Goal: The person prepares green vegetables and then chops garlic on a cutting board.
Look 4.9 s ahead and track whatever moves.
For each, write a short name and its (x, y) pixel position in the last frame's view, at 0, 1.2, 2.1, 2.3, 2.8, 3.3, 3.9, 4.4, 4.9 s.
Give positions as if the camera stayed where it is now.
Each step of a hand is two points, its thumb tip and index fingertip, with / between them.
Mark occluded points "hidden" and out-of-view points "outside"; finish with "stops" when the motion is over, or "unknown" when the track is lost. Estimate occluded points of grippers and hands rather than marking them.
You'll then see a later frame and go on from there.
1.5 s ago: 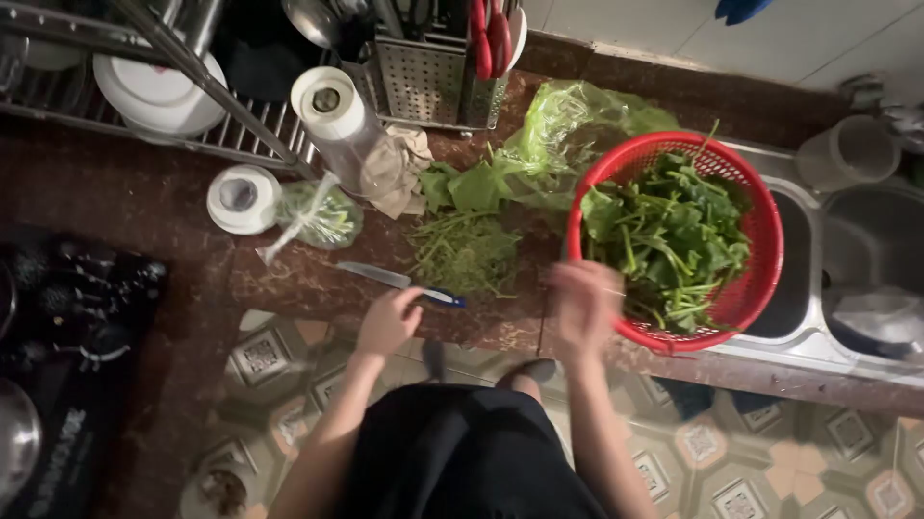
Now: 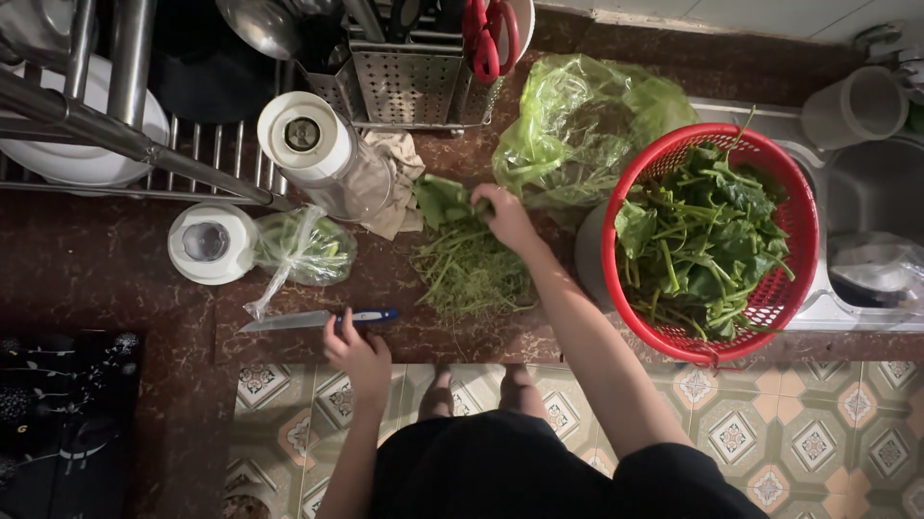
blue-handled knife: (321, 319) (311, 276) (311, 276) (311, 276) (311, 276) (311, 276) (311, 276) (311, 276) hidden
bunch of green vegetable scraps: (468, 259) (488, 238) (463, 139) (458, 115) (392, 156) (439, 190) (524, 227) (540, 241) (622, 229)
left hand: (373, 337)/(348, 311) (502, 275)/(475, 199) (458, 172)/(441, 120) (464, 156)/(431, 102) (411, 196)/(380, 156) (455, 212)/(421, 182) (505, 238)/(482, 206) (506, 255)/(514, 250) (614, 249)/(606, 239)
right hand: (483, 212)/(475, 201) (500, 278)/(515, 250) (512, 250)/(507, 232) (489, 255)/(479, 244) (456, 187)/(443, 150) (499, 214)/(505, 205) (570, 255)/(557, 239) (585, 295)/(579, 281) (684, 298)/(684, 280)

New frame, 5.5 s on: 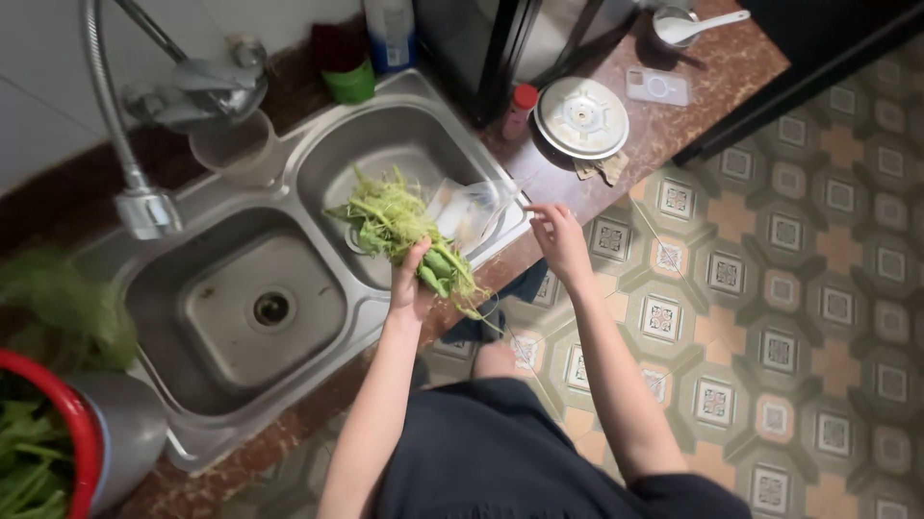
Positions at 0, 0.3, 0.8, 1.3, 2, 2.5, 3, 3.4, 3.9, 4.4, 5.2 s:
bunch of green vegetable scraps: (404, 234) (420, 210) (445, 197) (430, 211) (425, 210) (416, 223) (392, 206) (459, 213) (484, 248) (490, 247) (481, 232)
clear plastic bag: (471, 211) (471, 211) (475, 202) (477, 201) (494, 217) (489, 236) (478, 251) (479, 265) (465, 249) (476, 233) (484, 224)
left hand: (423, 242)/(426, 226) (435, 238)/(445, 223) (451, 226)/(446, 213) (441, 239)/(434, 227) (448, 237)/(442, 223) (443, 245)/(428, 225) (424, 215)/(407, 203) (475, 243)/(442, 212) (451, 260)/(460, 234) (449, 269)/(466, 233) (456, 249)/(442, 231)
right hand: (531, 220)/(525, 205) (501, 222)/(498, 204) (491, 230)/(495, 224) (494, 225)/(497, 217) (530, 230)/(528, 208) (485, 216)/(484, 206) (504, 248)/(507, 242) (514, 250)/(505, 254) (524, 242)/(520, 242) (539, 238)/(523, 237) (543, 229)/(529, 233)

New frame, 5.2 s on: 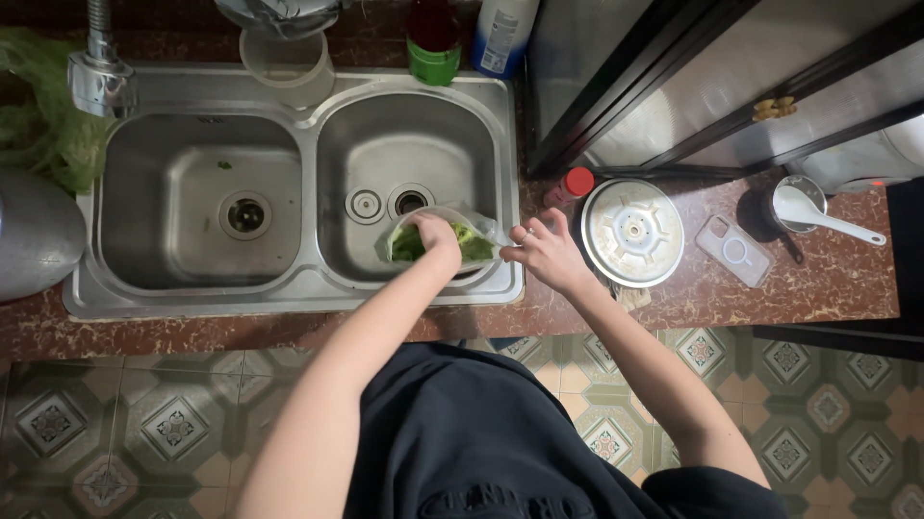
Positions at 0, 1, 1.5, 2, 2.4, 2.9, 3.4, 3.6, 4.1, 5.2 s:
bunch of green vegetable scraps: (459, 242) (552, 256) stops
clear plastic bag: (456, 236) (443, 259) (463, 254) (542, 246) stops
left hand: (435, 249)/(427, 227) (372, 281)/(377, 278) (377, 291)/(398, 258) (371, 324)/(373, 281) (302, 310)/(304, 306) (339, 223)/(344, 213) (329, 218)/(326, 195) (342, 230)/(347, 217) (341, 270)/(342, 271) (295, 417)/(307, 393)
right hand: (523, 258)/(508, 258) (511, 267)/(506, 267) (503, 263)/(483, 239) (483, 234)/(449, 197) (476, 57)/(468, 59) (394, 106)/(375, 110) (362, 195)/(362, 195) (400, 133)/(409, 78) (410, 232)/(417, 217) (342, 208)/(337, 196)

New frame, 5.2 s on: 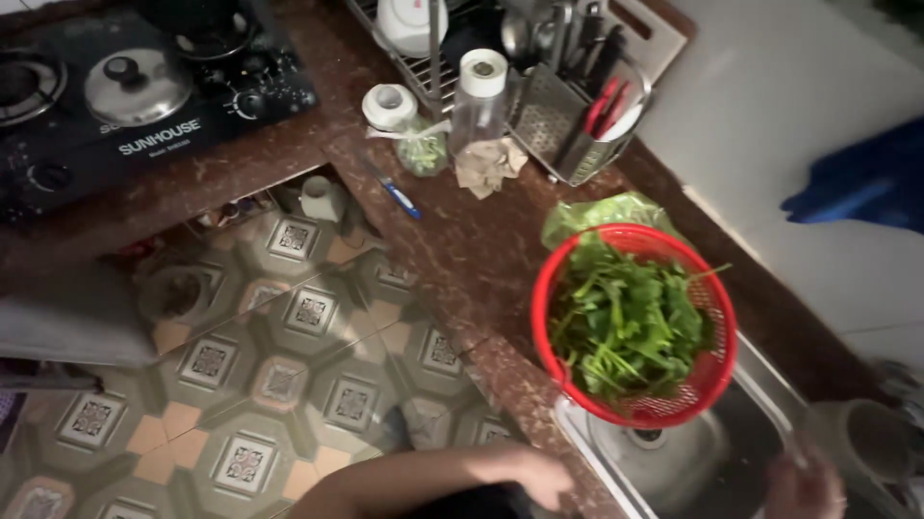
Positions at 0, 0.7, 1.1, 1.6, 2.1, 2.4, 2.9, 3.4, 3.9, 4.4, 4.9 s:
white plastic cutting board: (642, 43) (642, 43) (618, 108) (696, 94) (545, 230) (500, 315) (536, 302) (523, 287) stops
left hand: (558, 508)/(573, 502) (408, 327)/(423, 307) (407, 331)/(420, 312) (414, 305)/(431, 284) (444, 286)/(455, 268) (430, 285)/(439, 270) (423, 289)/(432, 266) (314, 315)/(306, 289) (170, 446)/(153, 442) (180, 446)/(161, 449) (202, 429)/(187, 423)
right hand: (791, 458)/(801, 449) (620, 117)/(643, 92) (638, 107)/(649, 79) (771, 77)/(784, 63) (600, 270)/(622, 259) (533, 349)/(553, 353) (580, 339)/(597, 344) (479, 284)/(506, 264) (215, 361)/(199, 353) (207, 357)/(204, 356) (182, 311)/(175, 309)

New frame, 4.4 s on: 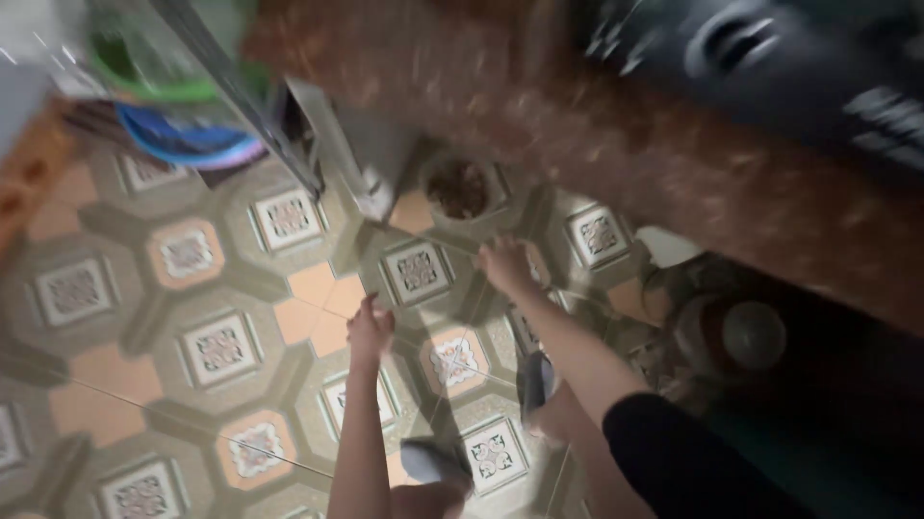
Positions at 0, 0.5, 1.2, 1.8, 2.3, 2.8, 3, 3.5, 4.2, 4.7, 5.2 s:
garlic bulb: hidden hidden hidden hidden (454, 182) (450, 240) (476, 295) outside hidden hidden hidden
left hand: (391, 315)/(374, 294) (403, 298)/(397, 278) (416, 303)/(415, 285) (422, 304)/(422, 288) (436, 282)/(432, 272) (451, 258)/(449, 243) (468, 321)/(483, 303) outside unknown
right hand: (486, 260)/(483, 255) (488, 170)/(484, 161) (482, 191)/(477, 166) (436, 225)/(436, 221) (466, 186)/(464, 184) (475, 257)/(468, 247) (511, 318)/(496, 306) outside unknown

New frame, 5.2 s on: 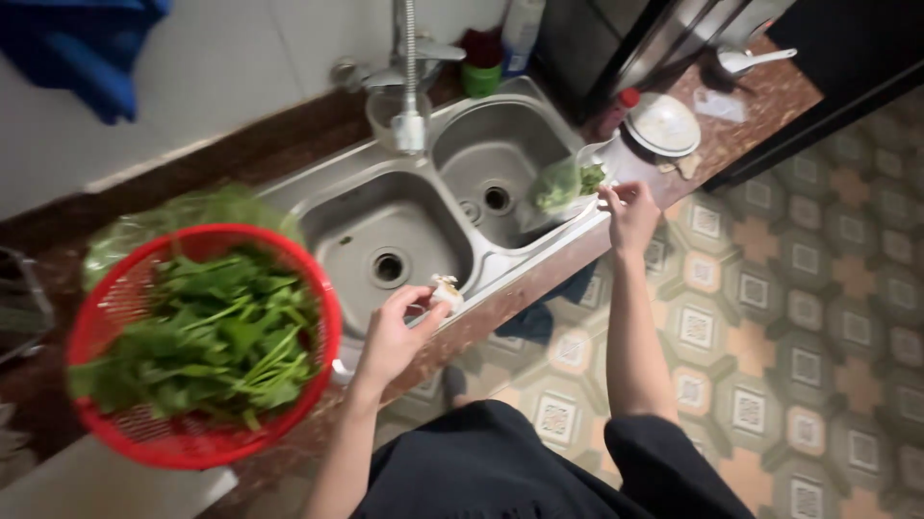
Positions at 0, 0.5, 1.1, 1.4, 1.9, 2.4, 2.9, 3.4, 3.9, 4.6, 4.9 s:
blue-handled knife: outside outside outside (14, 442) (42, 441) (34, 323) (517, 156) (504, 156) (492, 157) (545, 145) (539, 156)
garlic bulb: (445, 294) (338, 261) (62, 484) (47, 516) (57, 518) (45, 347) (476, 193) (493, 189) (486, 205) (512, 201) (513, 200)
left hand: (445, 309)/(436, 294) (348, 278)/(348, 263) (61, 500)/(68, 485) outside/(49, 516) outside (66, 354)/(73, 345) (470, 206)/(475, 194) (496, 201)/(498, 199) (470, 191)/(491, 209) (502, 184)/(504, 197) (493, 192)/(513, 199)
right hand: (604, 185)/(615, 188) (642, 132)/(659, 112) outside (77, 428)/(61, 413) (98, 424)/(96, 407) (87, 379)/(71, 349) (493, 214)/(494, 202) (503, 205)/(505, 200) (494, 203)/(496, 185) (523, 195)/(522, 198) (531, 191)/(527, 203)

